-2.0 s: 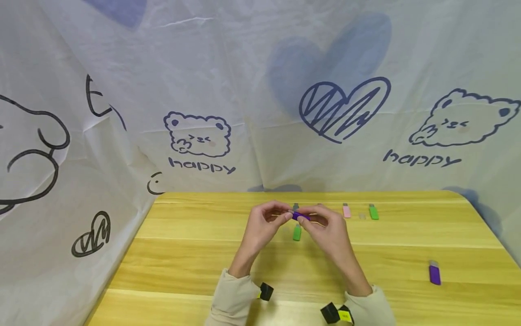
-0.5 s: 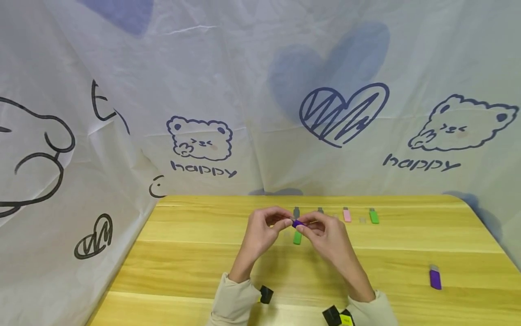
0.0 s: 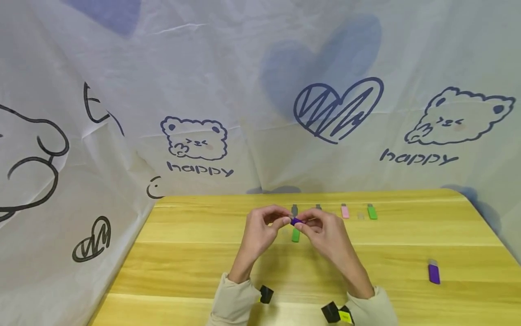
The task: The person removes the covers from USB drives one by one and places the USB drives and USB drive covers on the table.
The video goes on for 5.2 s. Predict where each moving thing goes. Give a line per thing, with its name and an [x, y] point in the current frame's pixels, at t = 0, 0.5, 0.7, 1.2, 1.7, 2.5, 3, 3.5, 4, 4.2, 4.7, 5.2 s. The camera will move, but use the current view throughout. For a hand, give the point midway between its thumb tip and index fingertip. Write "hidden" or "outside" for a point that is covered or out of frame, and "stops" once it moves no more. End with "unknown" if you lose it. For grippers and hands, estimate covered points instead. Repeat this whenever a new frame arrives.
purple USB drive: [297, 221] [306, 221] [306, 218] [348, 217] [352, 227] [352, 237] stops
clear USB drive cover: [291, 218] [273, 212] [276, 212] [277, 212] [284, 216] [306, 229] [334, 230] [341, 234] stops
left hand: [288, 214] [275, 208] [274, 209] [275, 210] [282, 214] [303, 225] [329, 224] [338, 228] [337, 227] [334, 222] [304, 207] [294, 203]
right hand: [292, 220] [302, 220] [304, 215] [342, 211] [346, 221] [349, 231] [367, 221] [393, 220] [394, 221] [395, 220] [388, 217] [396, 223]

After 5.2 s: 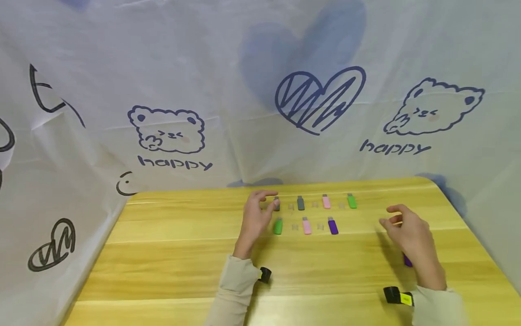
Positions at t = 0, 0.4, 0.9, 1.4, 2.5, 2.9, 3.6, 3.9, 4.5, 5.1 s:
purple USB drive: [407, 261] [408, 257] [409, 252] [405, 241] [331, 204] [319, 208] [307, 211] [307, 213] stops
clear USB drive cover: hidden hidden hidden [398, 237] [326, 198] [314, 203] [303, 206] [302, 208] stops
left hand: [276, 196] [276, 196] [274, 196] [274, 196] [284, 196] [292, 199] [299, 202] [298, 204] stops
right hand: [375, 212] [393, 235] [395, 244] [386, 233] [323, 199] [313, 204] [303, 208] [303, 209] stops

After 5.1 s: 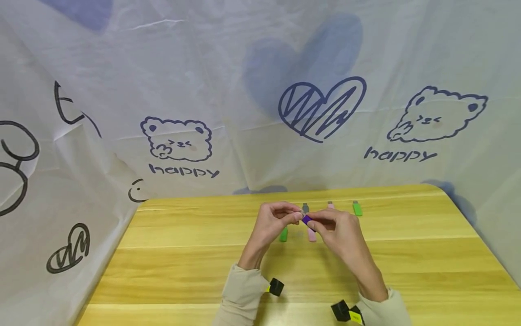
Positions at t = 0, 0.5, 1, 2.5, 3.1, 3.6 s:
purple USB drive: [307, 220] [307, 222] [322, 218] [366, 234] stops
clear USB drive cover: [302, 215] [302, 216] [288, 208] [327, 234] [353, 227] [355, 237]
left hand: [298, 211] [298, 212] [285, 205] [325, 229] [348, 223] [352, 231]
right hand: [304, 217] [303, 218] [319, 213] [360, 227] [378, 222] [396, 224]

